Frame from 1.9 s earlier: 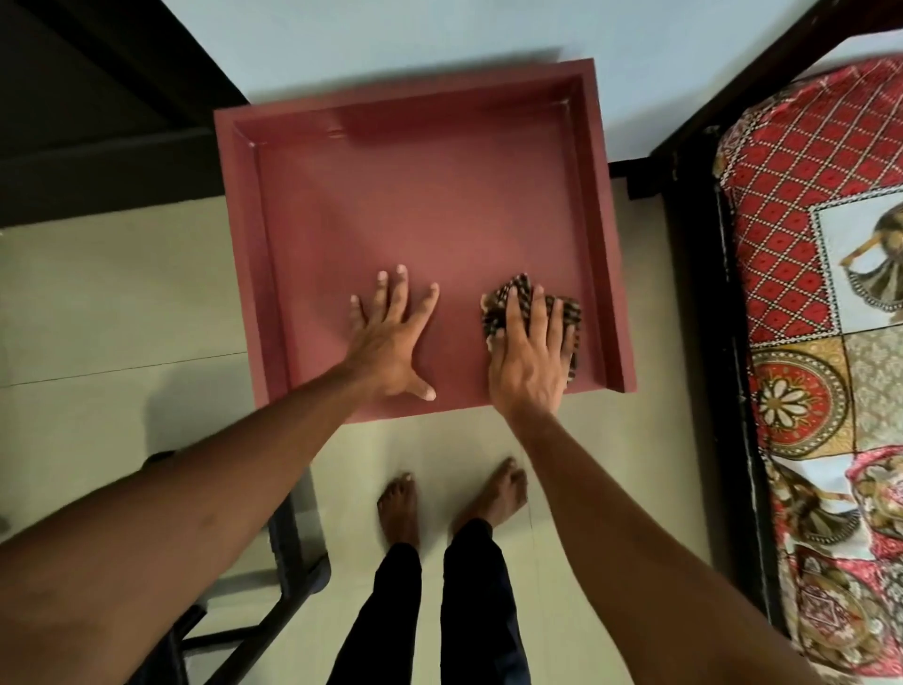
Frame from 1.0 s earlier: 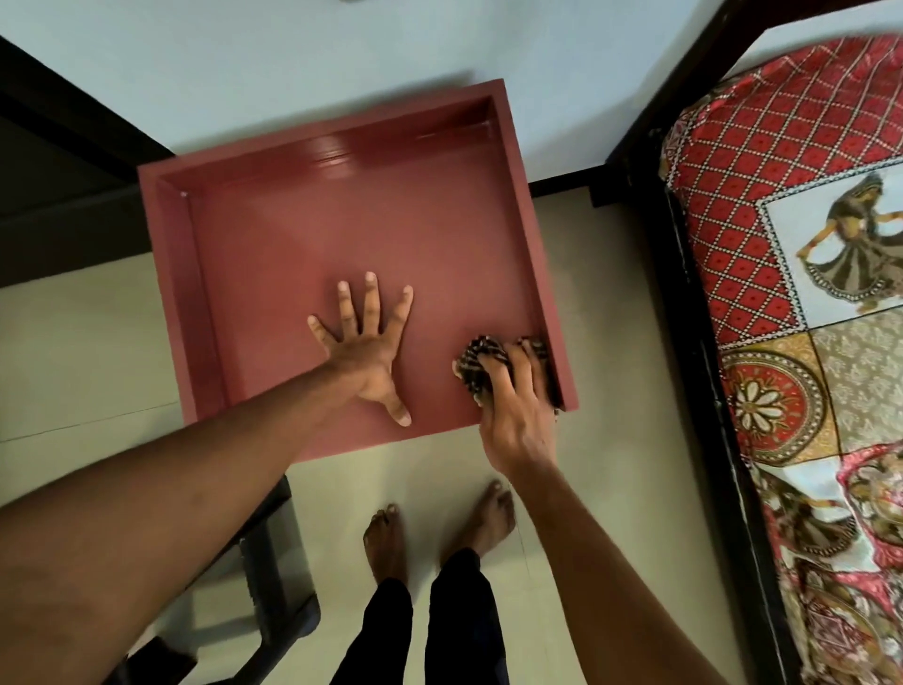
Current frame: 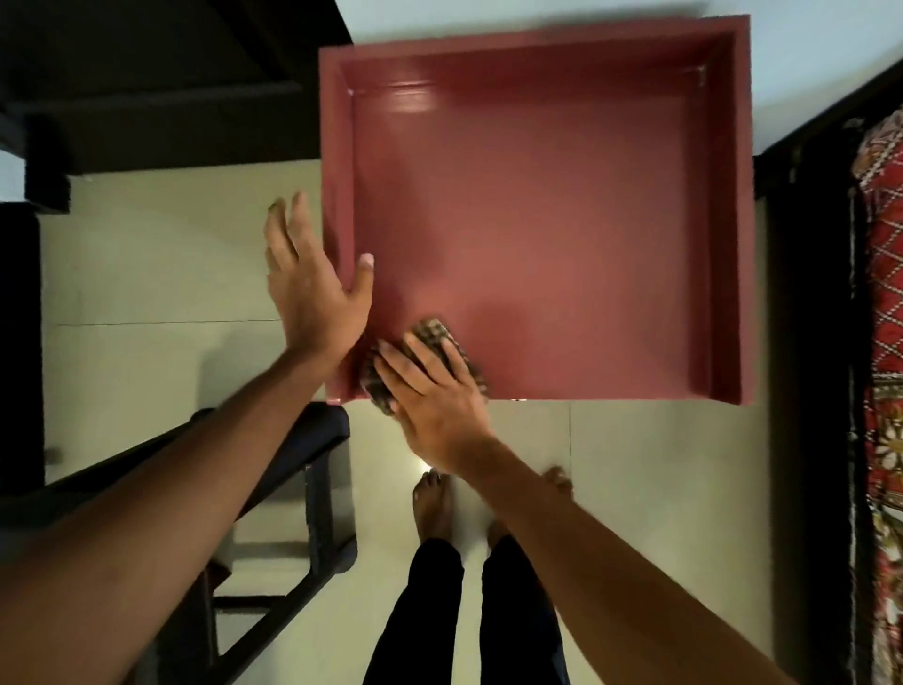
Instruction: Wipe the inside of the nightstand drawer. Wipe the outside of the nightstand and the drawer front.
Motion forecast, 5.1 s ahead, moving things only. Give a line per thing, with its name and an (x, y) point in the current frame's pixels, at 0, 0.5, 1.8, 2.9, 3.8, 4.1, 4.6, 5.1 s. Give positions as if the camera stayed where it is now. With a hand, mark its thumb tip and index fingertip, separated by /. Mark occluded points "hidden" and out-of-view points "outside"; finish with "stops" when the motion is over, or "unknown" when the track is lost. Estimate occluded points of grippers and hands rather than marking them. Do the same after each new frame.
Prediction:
checkered cleaning cloth: (420, 362) (390, 183) (470, 360) (376, 410) (352, 401) (372, 398) (389, 392) (413, 389)
left hand: (364, 252)/(306, 200) (326, 253)/(338, 267) (342, 320)/(342, 301) (316, 392)/(320, 384) (337, 404)/(328, 384) (336, 402)/(328, 385) (350, 402)/(320, 385) (351, 396)/(320, 379)
right hand: (400, 407)/(386, 362) (378, 229)/(391, 187) (462, 385)/(455, 342) (388, 413)/(367, 413) (377, 404)/(353, 397) (394, 402)/(373, 400) (400, 406)/(391, 394) (407, 400)/(405, 395)

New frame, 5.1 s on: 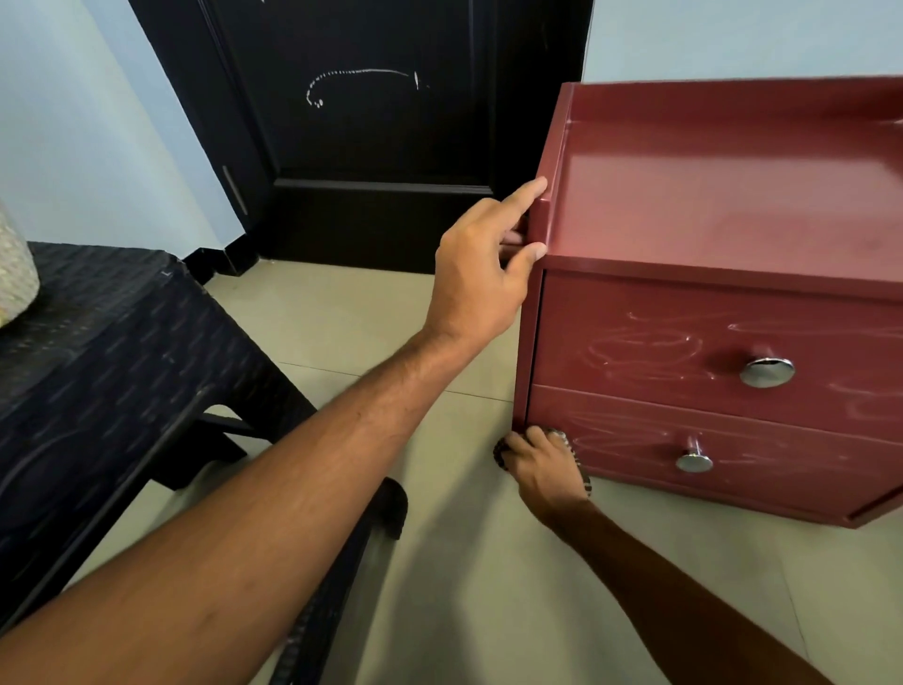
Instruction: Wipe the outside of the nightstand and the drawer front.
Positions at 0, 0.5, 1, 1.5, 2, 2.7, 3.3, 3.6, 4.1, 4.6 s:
checkered cleaning cloth: (533, 449) (552, 471) (526, 454) (636, 489) (835, 552) (854, 544) outside outside outside outside
left hand: (539, 249)/(529, 177) (494, 333)/(487, 327) (516, 454)/(506, 441) (560, 491)/(553, 480) (627, 496)/(632, 504) (659, 514)/(651, 504) (872, 528)/(884, 523) outside outside outside
right hand: (523, 461)/(516, 463) (539, 495)/(533, 490) (537, 478)/(531, 468) (644, 507)/(639, 499) (841, 542)/(848, 530) (884, 534)/(894, 534) outside outside outside outside

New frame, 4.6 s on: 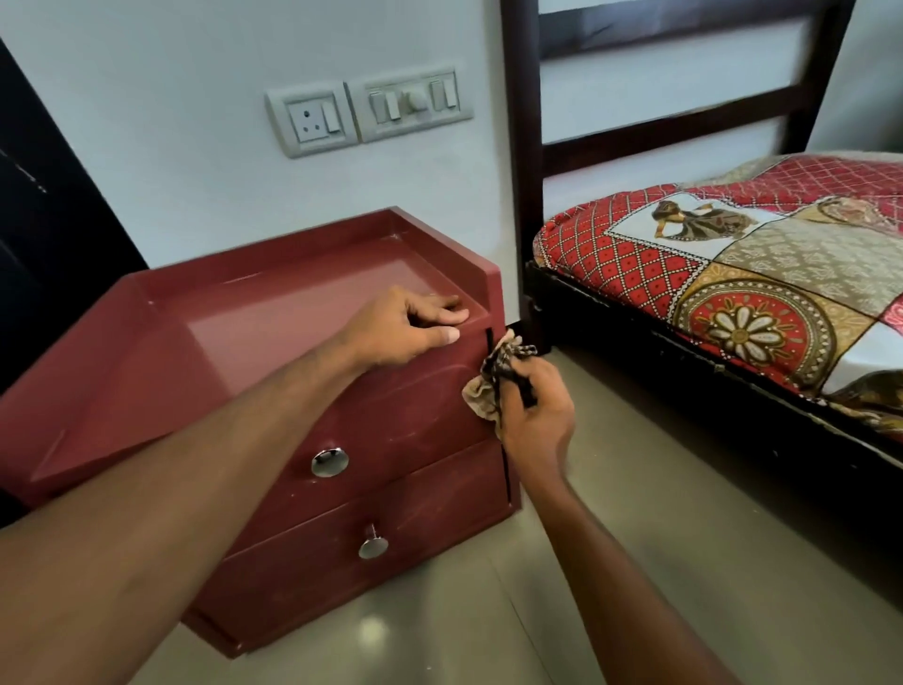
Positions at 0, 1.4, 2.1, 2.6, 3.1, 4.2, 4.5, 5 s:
checkered cleaning cloth: (497, 376) (432, 379) (421, 424) (373, 475) (333, 501) (174, 513) (152, 558) (134, 502)
left hand: (455, 338)/(465, 313) (340, 360)/(349, 339) (366, 353)/(374, 339) (370, 351)/(373, 335) (360, 352)/(359, 340) (69, 516)/(58, 494) (67, 520)/(85, 500) (39, 518)/(85, 504)
right hand: (507, 373)/(503, 354) (406, 417)/(405, 388) (432, 449)/(435, 411) (405, 481)/(400, 453) (363, 510)/(345, 486) (218, 500)/(199, 482) (146, 585)/(131, 572) (145, 538)/(115, 526)

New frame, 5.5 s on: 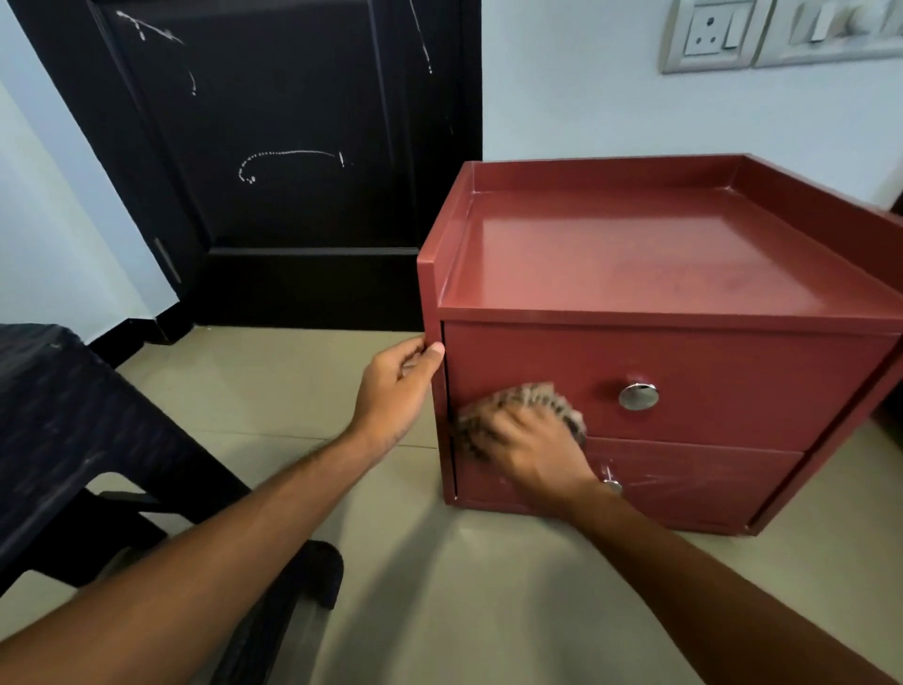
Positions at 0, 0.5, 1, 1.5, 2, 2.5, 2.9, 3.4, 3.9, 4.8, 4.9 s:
checkered cleaning cloth: (516, 414) (620, 366) (687, 399) (659, 393) (615, 418) (643, 433) (666, 428) (630, 378) (622, 369) (747, 506) (749, 504)
left hand: (440, 345)/(454, 343) (507, 392)/(509, 394) (549, 362)/(562, 292) (600, 387)/(594, 293) (613, 383)/(601, 290) (619, 388)/(602, 290) (616, 386)/(603, 291) (588, 341)/(610, 290) (571, 336)/(609, 295) (606, 440)/(641, 391) (616, 429)/(643, 380)
right hand: (496, 441)/(477, 425) (640, 377)/(617, 351) (711, 405)/(695, 372) (676, 413)/(674, 377) (631, 431)/(614, 404) (660, 450)/(641, 417) (677, 447)/(657, 412) (621, 395)/(595, 366) (651, 395)/(627, 358) (759, 520)/(772, 493) (737, 511)/(747, 487)

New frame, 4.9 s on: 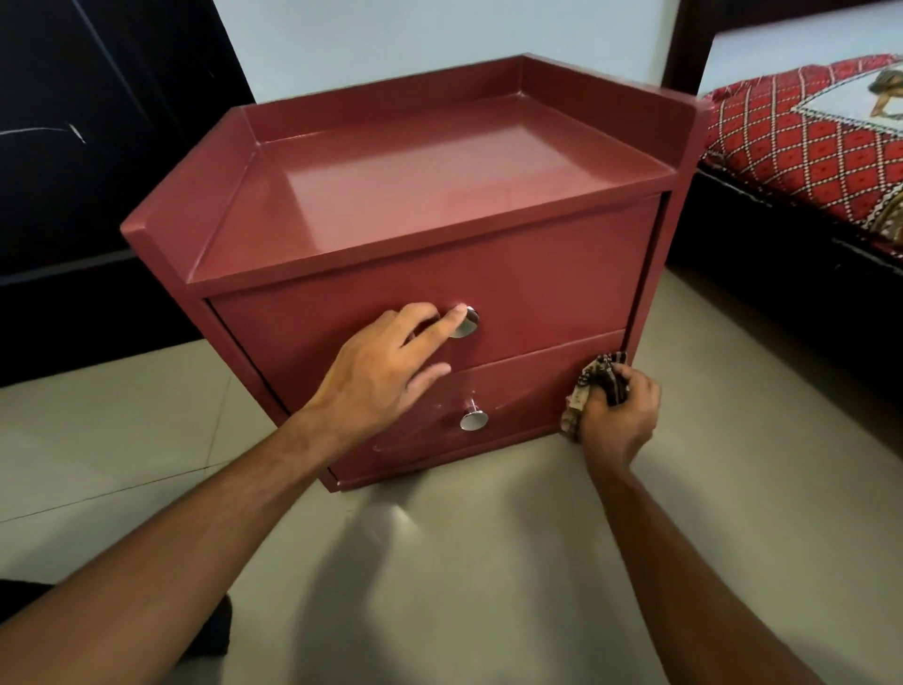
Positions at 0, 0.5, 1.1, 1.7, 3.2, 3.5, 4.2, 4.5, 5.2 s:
checkered cleaning cloth: (594, 388) (595, 394) (489, 396) (498, 419) (580, 401) (454, 448) (359, 455) (394, 438) (385, 455)
left hand: (449, 360)/(458, 301) (455, 365)/(452, 320) (468, 325)/(474, 294) (466, 325)/(477, 304) (551, 335)/(622, 284) (473, 350)/(522, 306) (282, 412)/(338, 341) (283, 421)/(346, 344) (298, 426)/(357, 346)
right hand: (587, 398)/(590, 374) (604, 401)/(609, 377) (500, 415)/(499, 385) (514, 420)/(529, 399) (575, 407)/(592, 396) (458, 442)/(472, 439) (379, 466)/(361, 442) (383, 459)/(369, 436) (385, 464)/(377, 454)

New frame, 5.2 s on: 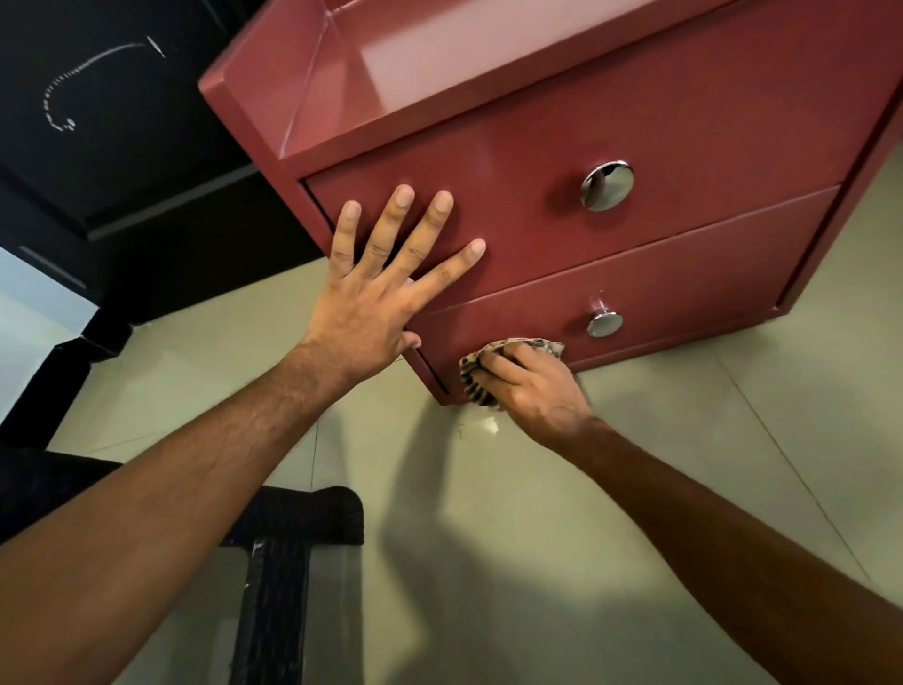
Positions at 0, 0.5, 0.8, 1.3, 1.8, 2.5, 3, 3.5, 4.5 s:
checkered cleaning cloth: (499, 367) (497, 326) (481, 347) (574, 375) (606, 325) (796, 302) (746, 334) (588, 375) (393, 359)
left hand: (409, 336)/(472, 235) (417, 337)/(478, 235) (414, 332)/(476, 237) (424, 331)/(494, 254) (462, 351)/(535, 268) (476, 355)/(543, 269) (481, 355)/(544, 269) (465, 354)/(537, 282) (463, 571)/(414, 463)
right hand: (500, 376)/(491, 366) (473, 333)/(466, 329) (468, 341)/(458, 338) (597, 380)/(591, 336) (623, 338)/(598, 318) (801, 310)/(811, 293) (755, 331)/(764, 322) (607, 365)/(621, 349) (415, 366)/(396, 351)

